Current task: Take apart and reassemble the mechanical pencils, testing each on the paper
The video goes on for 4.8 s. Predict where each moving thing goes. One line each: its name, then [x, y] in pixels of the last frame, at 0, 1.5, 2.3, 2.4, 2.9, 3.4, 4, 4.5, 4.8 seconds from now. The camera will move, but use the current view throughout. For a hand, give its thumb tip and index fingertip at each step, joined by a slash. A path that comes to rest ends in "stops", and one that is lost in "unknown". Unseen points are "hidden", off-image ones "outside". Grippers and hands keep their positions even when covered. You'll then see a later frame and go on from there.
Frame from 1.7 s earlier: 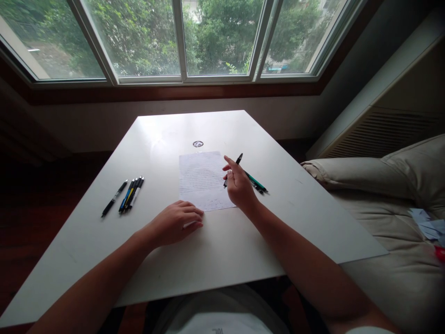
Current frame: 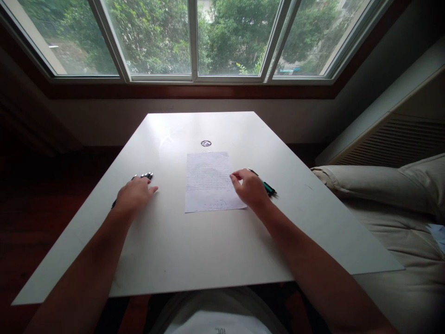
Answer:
white pen barrel with black grip: [147, 184] [208, 189] [211, 189] [210, 190] [212, 186] [211, 187] [214, 198] stops
small silver cone tip: hidden [188, 187] [189, 189] [190, 189] [191, 190] [189, 188] [194, 194] stops
left hand: [158, 186]/[151, 184] [190, 190]/[190, 185] [190, 195]/[186, 207] [190, 192]/[186, 208] [193, 196]/[191, 189] [191, 193]/[189, 188] [197, 201]/[195, 192] [195, 199]/[193, 199] [196, 201]/[195, 197]
right hand: [234, 176]/[232, 177] [216, 193]/[215, 189] [219, 187]/[220, 190] [219, 188]/[220, 190] [222, 184]/[222, 187] [221, 185]/[220, 188] [213, 203]/[200, 193] stops

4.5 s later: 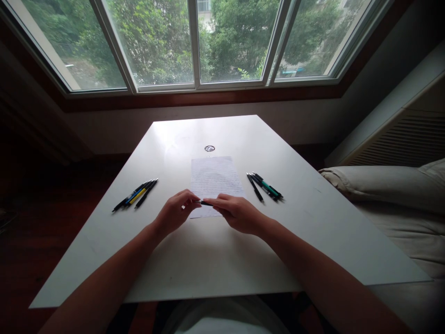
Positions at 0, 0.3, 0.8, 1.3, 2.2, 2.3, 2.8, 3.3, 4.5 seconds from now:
white pen barrel with black grip: [218, 206] [218, 206] [222, 201] [226, 200] [229, 198] [229, 198] [229, 201] [229, 204] [228, 205]
thin dark pen refill: hidden hidden [200, 195] [202, 194] [211, 191] [212, 192] [213, 199] [213, 202] [214, 205]
small silver cone tip: [199, 201] [199, 203] [189, 193] [188, 192] [193, 203] stops
left hand: [199, 204]/[197, 205] [200, 207]/[199, 203] [190, 194]/[190, 197] [190, 192]/[190, 198] [197, 205]/[200, 206] [197, 206]/[200, 207] [198, 206]/[198, 203] stops
right hand: [219, 209]/[204, 199] [219, 209]/[204, 200] [222, 204]/[208, 195] [222, 202]/[212, 195] [222, 198]/[215, 191] [223, 198]/[216, 192] [219, 201]/[218, 203] [220, 203]/[216, 204] [218, 206]/[216, 207]

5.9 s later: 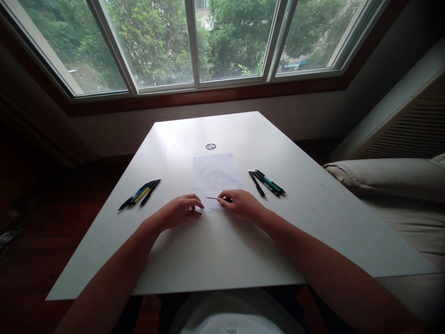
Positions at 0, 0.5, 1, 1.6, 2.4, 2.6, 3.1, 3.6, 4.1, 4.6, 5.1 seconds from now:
white pen barrel with black grip: [229, 199] [228, 202] [234, 195] [227, 204] [232, 204] [255, 213] [250, 216] [250, 216] [244, 217] [204, 203] [181, 193]
thin dark pen refill: [216, 199] [212, 199] [226, 193] [210, 201] [223, 216] [223, 216] [223, 216] [223, 216] [223, 216] [223, 216] [217, 211]
small metal spring: hidden [203, 199] [209, 209] stops
left hand: [201, 214]/[204, 210] [198, 199]/[200, 201] [208, 208]/[213, 210] [200, 197]/[201, 198] [201, 202]/[208, 195] [199, 201]/[205, 196] [199, 202]/[205, 196] [197, 200]/[203, 194] [199, 200]/[205, 195] [211, 211]/[215, 202] [194, 194]/[196, 187]
right hand: [220, 200]/[219, 201] [220, 201]/[218, 203] [228, 195]/[230, 200] [217, 206]/[217, 210] [220, 204]/[231, 212] [231, 189]/[236, 201] [232, 195]/[239, 198] [243, 186]/[250, 193] [231, 207]/[239, 209] [215, 203]/[212, 200] [221, 217]/[215, 211]

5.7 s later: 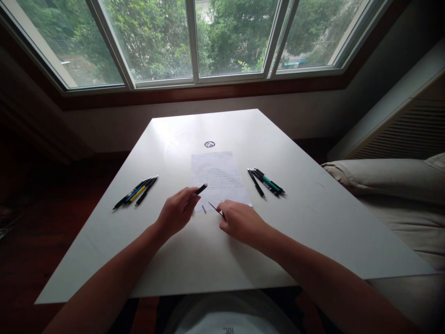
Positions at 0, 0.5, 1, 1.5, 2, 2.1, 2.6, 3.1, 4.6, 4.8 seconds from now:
white pen barrel with black grip: [193, 197] [197, 201] [194, 201] [188, 198] [194, 197] [195, 198] [199, 203] [199, 203] [224, 205] [222, 204]
thin dark pen refill: [218, 212] [236, 182] [222, 188] [206, 182] [208, 186] [209, 185] [214, 193] hidden [206, 187] [198, 192]
small metal spring: [204, 209] [204, 209] [204, 209] hidden hidden hidden [220, 187] [213, 192] hidden hidden
left hand: [197, 199]/[201, 192] [201, 204]/[207, 197] [200, 203]/[206, 196] [196, 198]/[201, 191] [197, 200]/[202, 193] [198, 201]/[202, 193] [202, 206]/[208, 198] [202, 206]/[208, 198] [195, 196]/[195, 196] [189, 191]/[189, 189]
right hand: [224, 217]/[220, 215] [230, 186]/[231, 183] [218, 196]/[218, 181] [204, 210]/[204, 211] [211, 210]/[214, 214] [212, 209]/[213, 213] [226, 188]/[225, 182] [219, 195]/[218, 190] [211, 203]/[209, 200] [211, 205]/[208, 201]

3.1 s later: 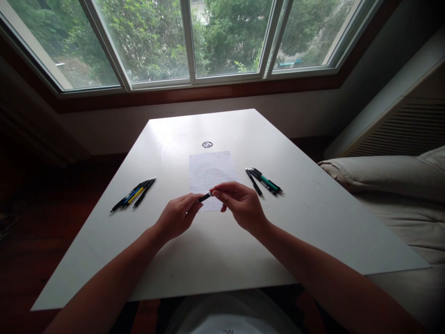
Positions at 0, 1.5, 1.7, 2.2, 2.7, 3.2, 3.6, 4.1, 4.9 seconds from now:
white pen barrel with black grip: [195, 202] [217, 204] [216, 203] [216, 201] [215, 200] [214, 204] [212, 202] [214, 208] [211, 210]
thin dark pen refill: hidden [204, 187] [196, 192] [194, 193] hidden hidden hidden hidden hidden
small silver cone tip: hidden [192, 194] [188, 190] [189, 190] [196, 197] [198, 201] [196, 200] [198, 204] [199, 206]
left hand: [200, 206]/[206, 198] [193, 196]/[193, 196] [187, 191]/[187, 189] [188, 191]/[186, 189] [197, 200]/[196, 199] [199, 205]/[200, 203] [194, 199]/[198, 198] [197, 203]/[197, 199] [199, 207]/[200, 205]
right hand: [216, 195]/[216, 189] [209, 203]/[208, 200] [210, 205]/[206, 201] [212, 203]/[207, 197] [214, 202]/[209, 198] [211, 207]/[206, 205] [210, 205]/[205, 202] [210, 212]/[212, 208] [207, 208]/[210, 217]

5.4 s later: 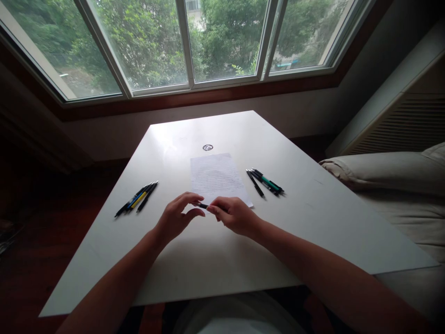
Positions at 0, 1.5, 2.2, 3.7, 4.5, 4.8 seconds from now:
white pen barrel with black grip: [212, 209] [217, 204] [216, 208] [214, 200] [214, 195] [222, 200]
left hand: [202, 210]/[203, 201] [199, 205]/[201, 208] [199, 206]/[200, 209] [196, 204]/[196, 210] [200, 206]/[199, 212] [202, 208]/[202, 209]
right hand: [210, 210]/[211, 215] [212, 208]/[209, 197] [212, 210]/[208, 201] [220, 194]/[211, 198] [229, 179]/[214, 190] [210, 204]/[209, 203]

